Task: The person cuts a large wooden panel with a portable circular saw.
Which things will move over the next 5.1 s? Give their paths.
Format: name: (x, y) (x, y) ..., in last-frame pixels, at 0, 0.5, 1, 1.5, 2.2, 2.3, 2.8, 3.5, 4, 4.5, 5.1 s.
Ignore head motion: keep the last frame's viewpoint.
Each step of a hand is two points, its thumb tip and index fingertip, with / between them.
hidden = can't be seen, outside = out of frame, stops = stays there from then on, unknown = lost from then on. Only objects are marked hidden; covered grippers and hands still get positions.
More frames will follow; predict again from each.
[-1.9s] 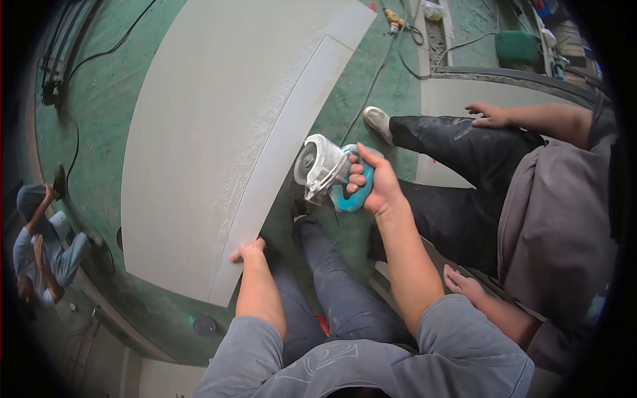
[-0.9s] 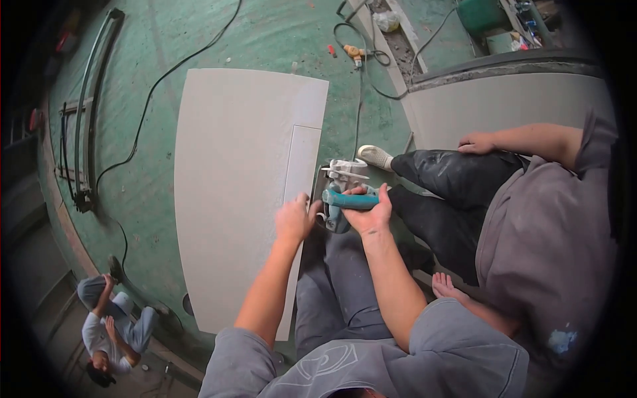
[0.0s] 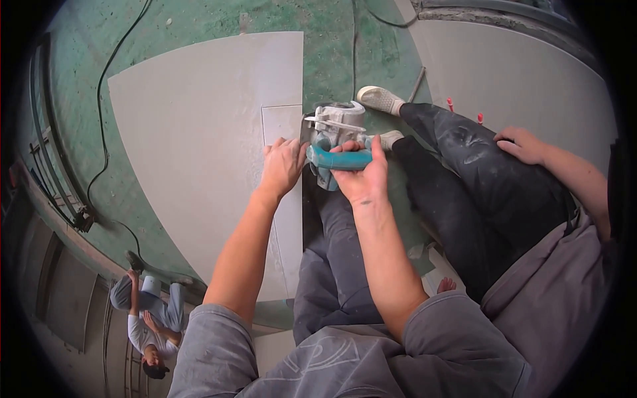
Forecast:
teal and silver portable circular saw: (336, 142) (321, 160) (315, 162) (300, 166) (278, 164) (275, 164) (259, 163) (253, 165) (267, 193) (286, 332) (283, 317)
left hand: (306, 148)/(298, 153) (296, 164)/(292, 169) (292, 166)/(289, 170) (277, 170)/(275, 175) (254, 175)/(253, 181) (250, 175)/(249, 180) (237, 169)/(235, 175) (231, 171)/(229, 176) (242, 199)/(237, 202) (257, 313)/(278, 306) (269, 306)/(271, 294)
right hand: (377, 138)/(362, 145) (358, 151)/(345, 159) (352, 152)/(339, 159) (337, 155)/(322, 162) unknown

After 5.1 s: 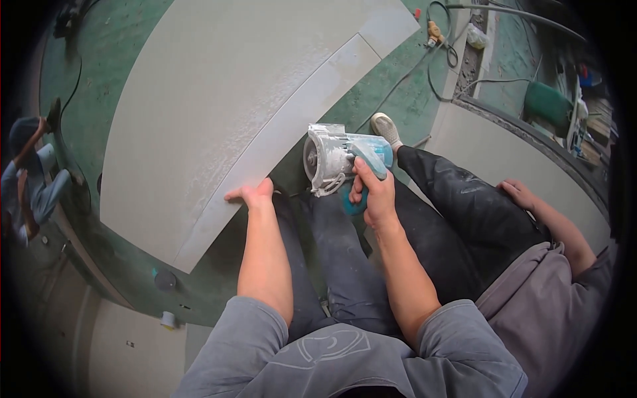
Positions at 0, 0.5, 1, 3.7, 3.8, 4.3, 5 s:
teal and silver portable circular saw: (345, 162) (343, 195) (355, 203) (352, 186) (357, 193) (344, 198) (299, 230)
left hand: (224, 200)/(234, 187) (228, 217)/(239, 200) (232, 229)/(240, 212) (230, 219)/(241, 198) (229, 223)/(241, 200) (223, 225)/(233, 206) (200, 233)/(210, 211)
right hand: (360, 159)/(356, 171) (353, 193)/(352, 201) (363, 197)/(362, 207) (365, 183)/(364, 194) (368, 188)/(367, 198) (357, 187)/(356, 196) (304, 226)/(309, 233)

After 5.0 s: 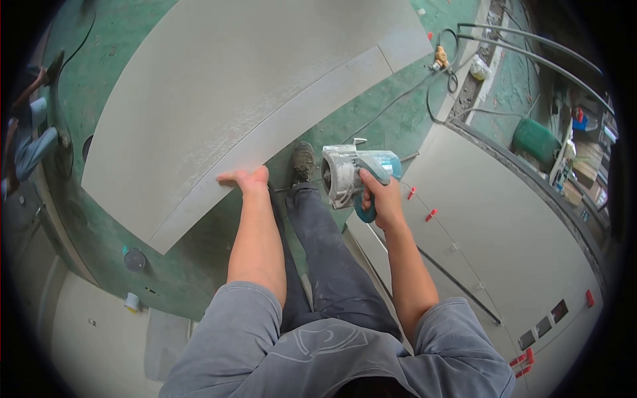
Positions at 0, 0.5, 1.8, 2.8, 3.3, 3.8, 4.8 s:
teal and silver portable circular saw: (358, 177) (172, 324) (130, 309) (123, 286) (117, 283) (113, 277) (113, 276)
left hand: (218, 179)/(233, 161) (144, 290)/(157, 280) (120, 284)/(123, 281) (125, 285)/(127, 283) (119, 285)/(120, 281) (115, 279)/(116, 276) (115, 279)/(116, 275)
right hand: (367, 172)/(367, 182) (173, 329)/(180, 331) (130, 310)/(131, 311) (122, 292)/(123, 291) (117, 289)/(118, 288) (113, 283)/(113, 282) (112, 282)/(113, 281)

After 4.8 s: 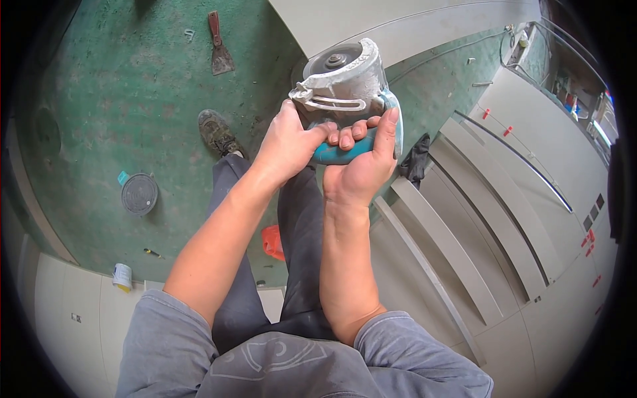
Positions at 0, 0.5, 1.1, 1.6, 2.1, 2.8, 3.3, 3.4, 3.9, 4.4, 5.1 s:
teal and silver portable circular saw: (346, 99) (345, 104) (324, 102) (371, 133) (561, 239) (575, 141) (575, 124) (575, 120) (575, 102) (581, 98) (581, 106)
left hand: (327, 128)/(316, 117) (327, 131)/(315, 121) (306, 129)/(298, 116) (345, 172)/(327, 148) (516, 179)/(475, 166) (524, 115)/(518, 103) (520, 101)/(511, 92) (522, 93)/(512, 85) (526, 75)/(515, 57) (531, 72)/(517, 51) (536, 78)/(524, 57)
right hand: (399, 116)/(374, 123) (399, 122)/(373, 129) (378, 119)/(351, 126) (446, 177)/(411, 168) (570, 243)/(562, 243) (578, 141)/(573, 145) (577, 124)/(573, 130) (577, 124)/(573, 128) (578, 113)/(573, 113) (583, 109)/(580, 110) (582, 114)/(580, 116)

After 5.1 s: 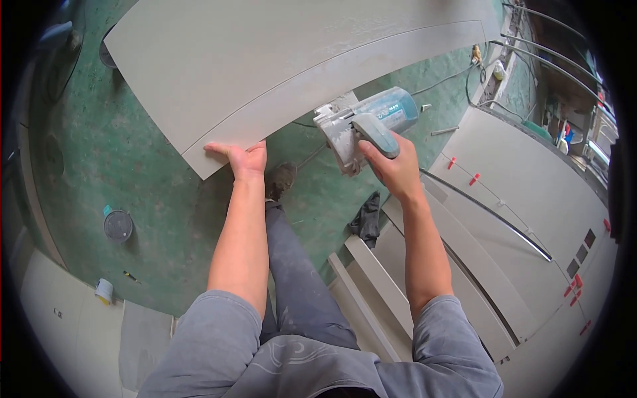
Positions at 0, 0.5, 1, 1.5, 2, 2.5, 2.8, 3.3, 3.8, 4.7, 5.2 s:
teal and silver portable circular saw: (362, 127) (377, 127) (479, 232) (595, 187) (567, 54) (549, 15) (540, 5) (531, 2) (530, 5) (528, 2) outside
left hand: (202, 145)/(226, 116) (209, 144)/(232, 115) (210, 143)/(250, 130) (462, 79)/(451, 110) (503, 11)/(498, 17) outside outside outside stops
right hand: (366, 144)/(374, 149) (380, 144)/(388, 147) (493, 240)/(485, 251) (599, 199)/(598, 201) (571, 61)/(570, 61) (554, 20)/(552, 20) (545, 10)/(543, 10) (536, 7)/(535, 6) (535, 10)/(534, 10) (534, 6)/(532, 6) (533, 5)/(531, 5)

